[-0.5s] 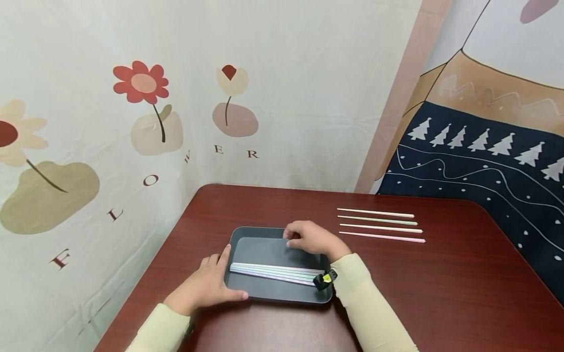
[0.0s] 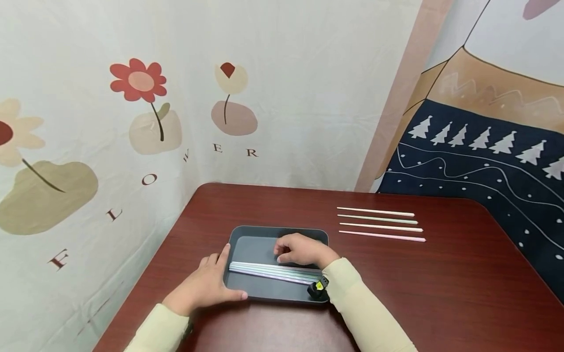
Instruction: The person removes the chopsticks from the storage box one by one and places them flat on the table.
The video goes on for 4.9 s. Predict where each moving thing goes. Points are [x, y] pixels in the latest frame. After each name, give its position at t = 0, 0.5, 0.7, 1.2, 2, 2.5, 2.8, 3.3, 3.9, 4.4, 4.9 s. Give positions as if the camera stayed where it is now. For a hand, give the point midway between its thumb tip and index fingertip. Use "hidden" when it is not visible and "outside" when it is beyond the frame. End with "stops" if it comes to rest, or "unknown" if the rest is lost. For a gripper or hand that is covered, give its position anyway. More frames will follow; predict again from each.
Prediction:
pink chopstick: [277, 266] [278, 262] [279, 261] [278, 260] [278, 257] [280, 248] [294, 241] [354, 239] [382, 249] stops
right hand: [269, 260] [268, 263] [267, 263] [267, 264] [268, 259] [271, 250] [285, 243] [344, 241] [372, 250] stops

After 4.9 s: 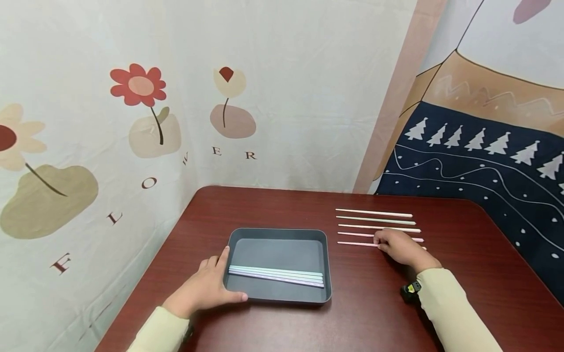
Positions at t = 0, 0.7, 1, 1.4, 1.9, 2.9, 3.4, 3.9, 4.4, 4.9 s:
light blue chopstick: [276, 270] [276, 270] [276, 270] [276, 270] [276, 270] [276, 270] [277, 268] [277, 262] [277, 261] [277, 251]

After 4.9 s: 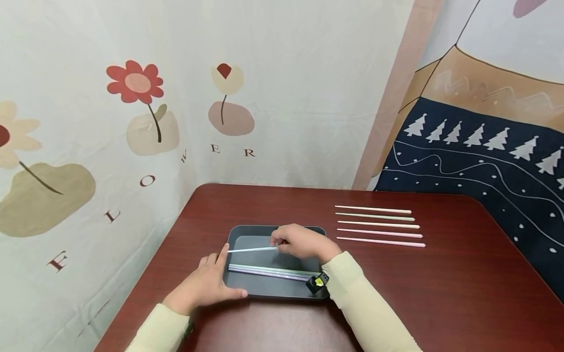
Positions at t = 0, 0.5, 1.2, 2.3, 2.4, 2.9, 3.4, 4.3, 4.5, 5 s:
light blue chopstick: [277, 248] [317, 241] [378, 249] [384, 254] stops
right hand: [267, 249] [308, 242] [368, 250] [374, 254] [374, 254] [373, 253] [374, 253] [372, 249] [359, 241] [302, 237]

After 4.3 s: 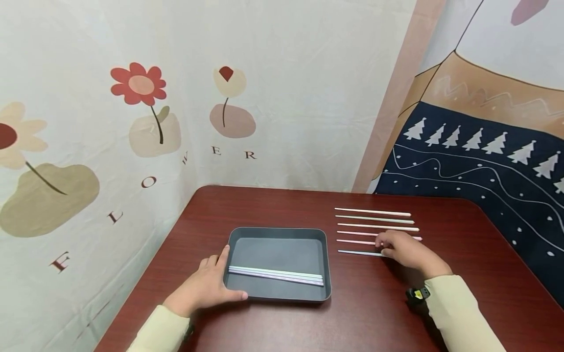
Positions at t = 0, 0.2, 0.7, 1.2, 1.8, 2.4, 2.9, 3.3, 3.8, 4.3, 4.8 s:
right hand: [372, 251] [359, 243] [303, 239] [268, 250] [261, 263] [264, 271] [263, 271] [264, 271] [265, 266] [264, 268] [262, 262]

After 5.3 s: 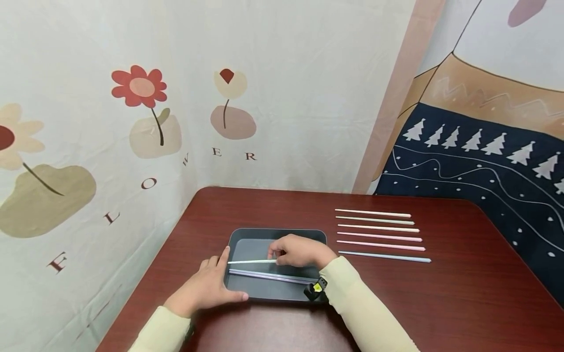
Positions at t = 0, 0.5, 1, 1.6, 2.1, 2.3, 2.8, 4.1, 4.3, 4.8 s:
light green chopstick: [277, 261] [285, 254] [323, 253] [373, 261] [389, 272] [389, 272] [388, 266] stops
right hand: [265, 262] [275, 256] [312, 256] [362, 263] [376, 273] [377, 273] [375, 268] [375, 267] [371, 260] [329, 246]

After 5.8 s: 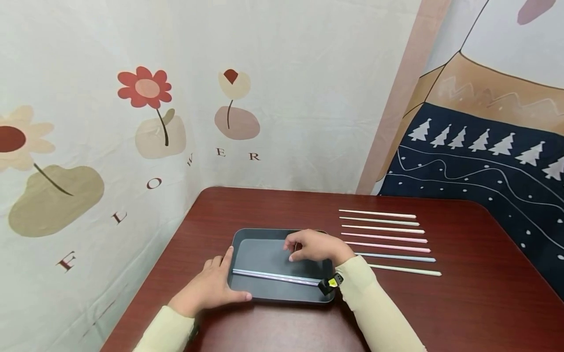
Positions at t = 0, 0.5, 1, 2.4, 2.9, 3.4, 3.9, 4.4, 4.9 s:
light blue chopstick: [279, 276] [279, 276] [281, 273] [281, 262] [289, 259] [328, 260] [376, 275] [393, 282] [395, 284]
right hand: [280, 257] [273, 273] [272, 274] [271, 264] [280, 261] [321, 262] [367, 276] [386, 283] [387, 284]

